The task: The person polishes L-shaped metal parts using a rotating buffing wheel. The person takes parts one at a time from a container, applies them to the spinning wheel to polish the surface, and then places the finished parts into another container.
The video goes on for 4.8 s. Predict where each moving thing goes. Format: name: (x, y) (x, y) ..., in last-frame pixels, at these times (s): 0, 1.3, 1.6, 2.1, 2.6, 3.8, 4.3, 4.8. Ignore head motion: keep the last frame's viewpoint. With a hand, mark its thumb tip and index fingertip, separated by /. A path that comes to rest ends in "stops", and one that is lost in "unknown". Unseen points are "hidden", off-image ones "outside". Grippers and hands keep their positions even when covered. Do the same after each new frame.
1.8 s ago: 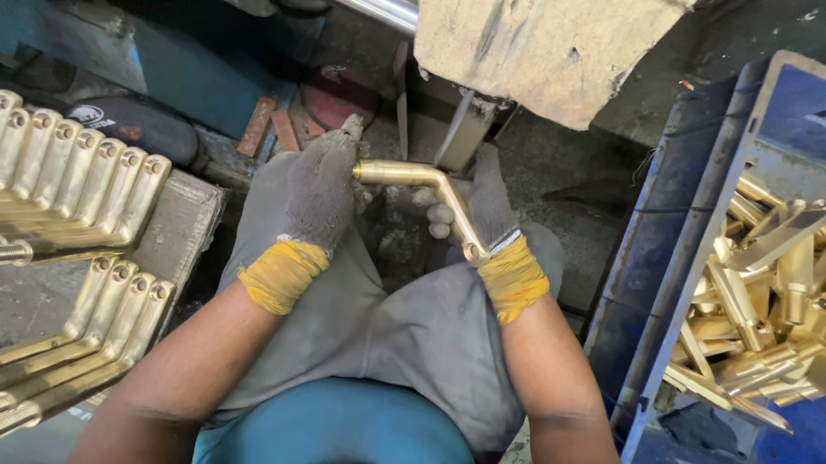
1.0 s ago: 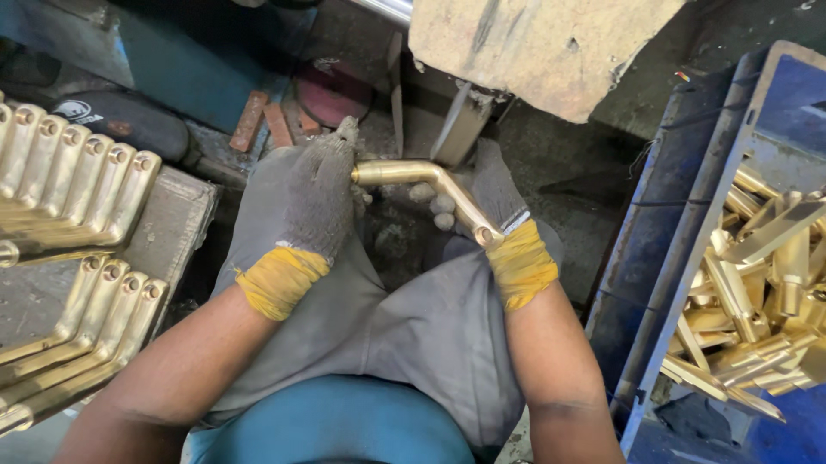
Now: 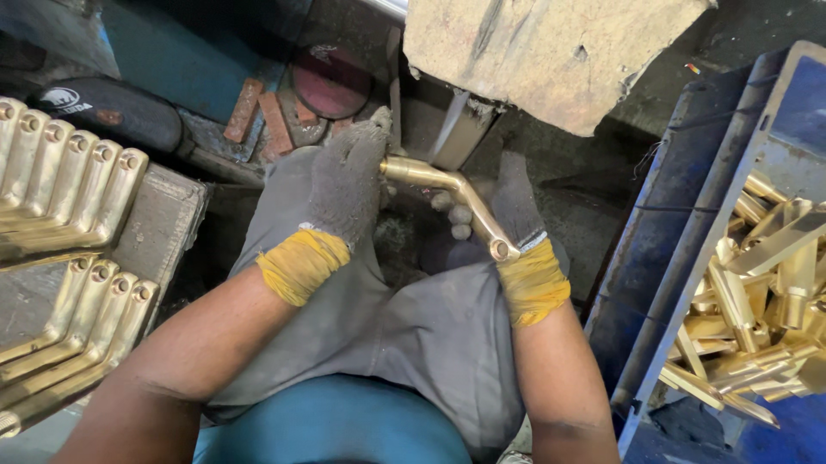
L-shaped brass part: (452, 183) (502, 291) (501, 307) (481, 308) (473, 262) (504, 211) (498, 210) (483, 197)
left hand: (385, 144)/(395, 118) (304, 175)/(275, 111) (331, 269)/(282, 191) (324, 200)/(291, 113) (398, 160)/(423, 174) (424, 145)/(423, 128) (420, 143)/(421, 135) (412, 144)/(425, 141)
right hand: (513, 144)/(421, 178) (430, 375)/(447, 344) (438, 364)/(456, 335) (469, 358)/(445, 321) (464, 303)/(454, 303) (480, 248)/(482, 234) (475, 267)/(479, 248) (482, 221)/(503, 191)

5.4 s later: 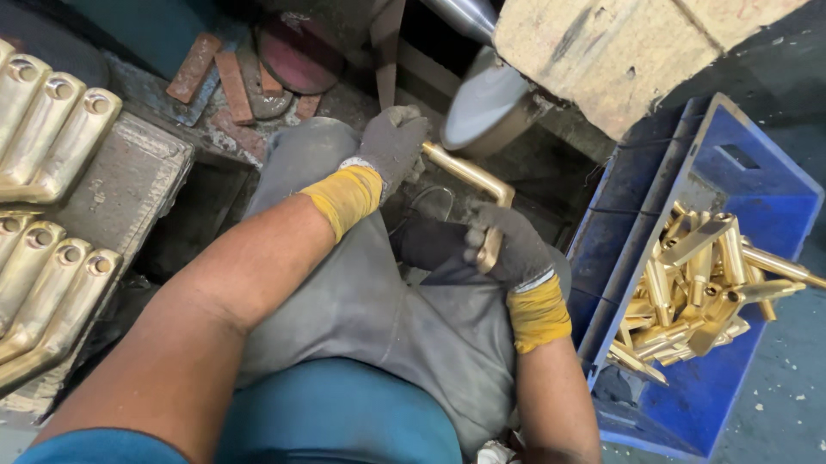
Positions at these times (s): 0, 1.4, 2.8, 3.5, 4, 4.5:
L-shaped brass part: (483, 182) (469, 174) (460, 164) (443, 158) (448, 163) (496, 206)
left hand: (425, 122)/(423, 114) (413, 111)/(416, 116) (403, 104)/(405, 115) (384, 103)/(393, 120) (385, 102)/(389, 114) (430, 96)/(436, 80)
right hand: (485, 212)/(468, 202) (470, 208)/(456, 203) (471, 189)/(453, 192) (448, 188)/(479, 169) (440, 197)/(433, 193) (464, 284)/(448, 247)

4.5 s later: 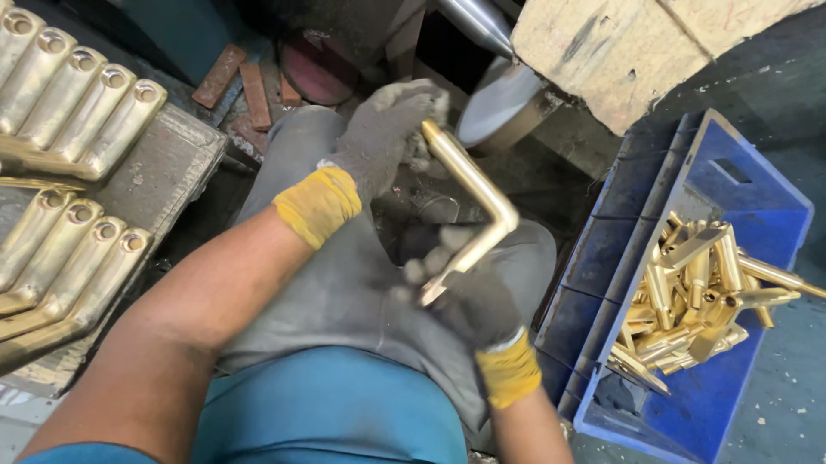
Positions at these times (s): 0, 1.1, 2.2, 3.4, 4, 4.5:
L-shaped brass part: (488, 200) (530, 363) (461, 248) (420, 153) (427, 156) (435, 157)
left hand: (425, 97)/(432, 85) (599, 217)/(598, 212) (441, 162)/(461, 176) (379, 98)/(393, 109) (386, 96)/(396, 113) (384, 100)/(394, 116)
right hand: (457, 273)/(443, 240) (386, 415)/(404, 375) (448, 306)/(463, 287) (416, 182)/(429, 175) (391, 232)/(393, 223) (417, 232)/(408, 218)

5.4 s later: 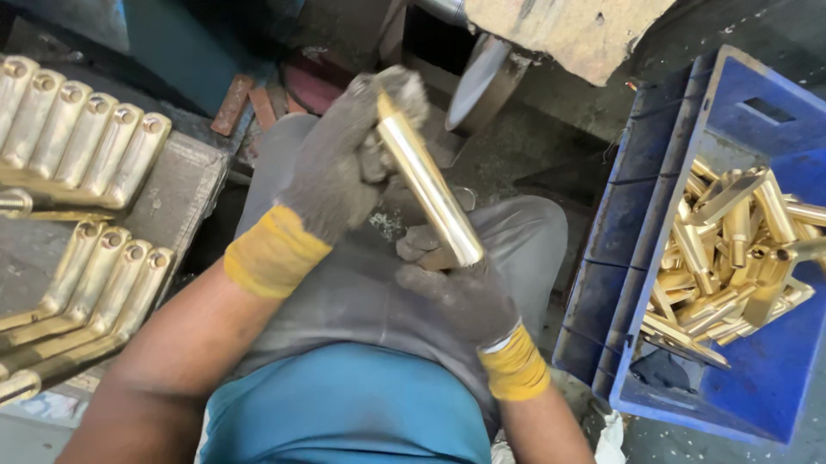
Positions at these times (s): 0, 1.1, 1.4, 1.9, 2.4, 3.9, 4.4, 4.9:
L-shaped brass part: (434, 196) (480, 296) (479, 305) (418, 271) (306, 280) hidden hidden hidden
left hand: (365, 75)/(403, 73) (481, 151)/(513, 148) (478, 164)/(515, 175) (405, 151)/(457, 135) (281, 206)/(296, 162) (1, 124)/outside (353, 183)/(347, 145) (359, 202)/(362, 174)
right hand: (405, 277)/(413, 244) (361, 375)/(378, 334) (360, 381)/(375, 336) (432, 311)/(426, 286) (394, 308)/(371, 285) (362, 272)/(366, 245) (489, 226)/(510, 180) (690, 256)/(730, 237)

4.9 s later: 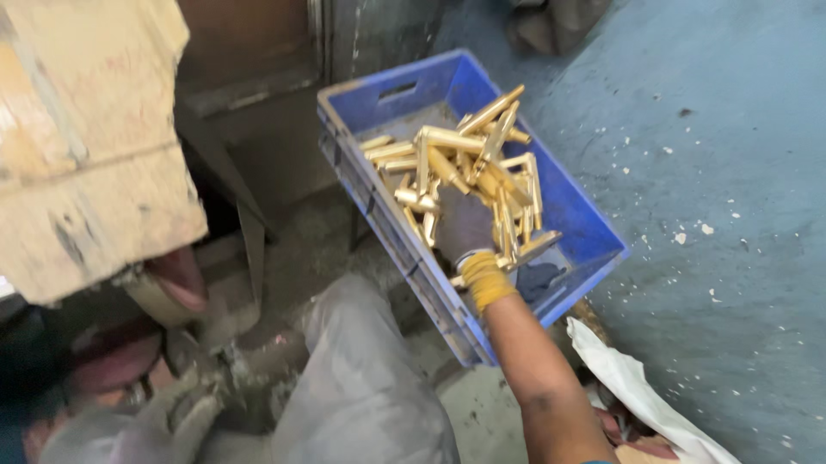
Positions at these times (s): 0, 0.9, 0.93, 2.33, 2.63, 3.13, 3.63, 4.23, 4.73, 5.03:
L-shaped brass part: (416, 201) (412, 215) (414, 214) (308, 411) (266, 397) (262, 371) (256, 352) (233, 332) (220, 334) (218, 335)
left hand: (205, 413)/(189, 389) (205, 419)/(185, 391) (206, 419)/(186, 393) (205, 407)/(232, 395) (187, 413)/(209, 390) (199, 365)/(215, 364) (192, 349)/(212, 354) (188, 334)/(207, 340) (184, 329)/(205, 330) (180, 328)/(199, 327)
right hand: (436, 214)/(440, 184) (425, 240)/(421, 230) (424, 240)/(422, 231) (350, 374)/(349, 359) (467, 304)/(476, 300) (486, 307)/(492, 305) (482, 291)/(487, 288) (207, 359)/(222, 297) (181, 343)/(199, 308) (199, 331)/(237, 276)

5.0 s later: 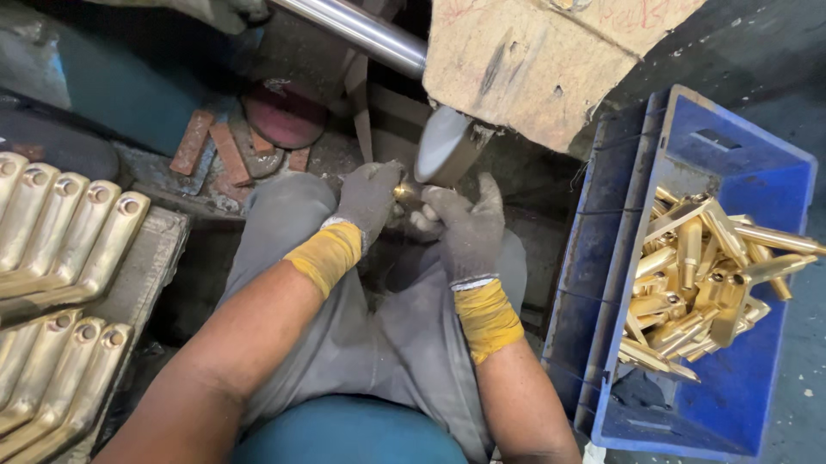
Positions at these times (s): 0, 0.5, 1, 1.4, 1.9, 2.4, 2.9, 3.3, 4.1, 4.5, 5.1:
L-shaped brass part: (408, 195) (435, 213) (468, 275) (473, 260) (455, 231) (451, 220) (445, 210) (433, 203) (449, 211) (429, 199) (439, 206)
left hand: (396, 165)/(401, 175) (397, 171)/(403, 187) (410, 207)/(424, 213) (424, 189)/(431, 217) (403, 172)/(412, 186) (409, 163)/(422, 174) (399, 156)/(410, 156) (386, 157)/(396, 160) (397, 157)/(403, 156) (376, 155)/(390, 161) (384, 155)/(396, 160)
right hand: (435, 193)/(480, 172) (643, 304)/(664, 304) (620, 336)/(637, 324) (495, 265)/(503, 259) (466, 224)/(483, 215) (466, 224)/(472, 218) (457, 212)/(464, 202) (446, 204)/(451, 195) (459, 216)/(470, 212) (442, 211)/(454, 207) (451, 215)/(461, 214)

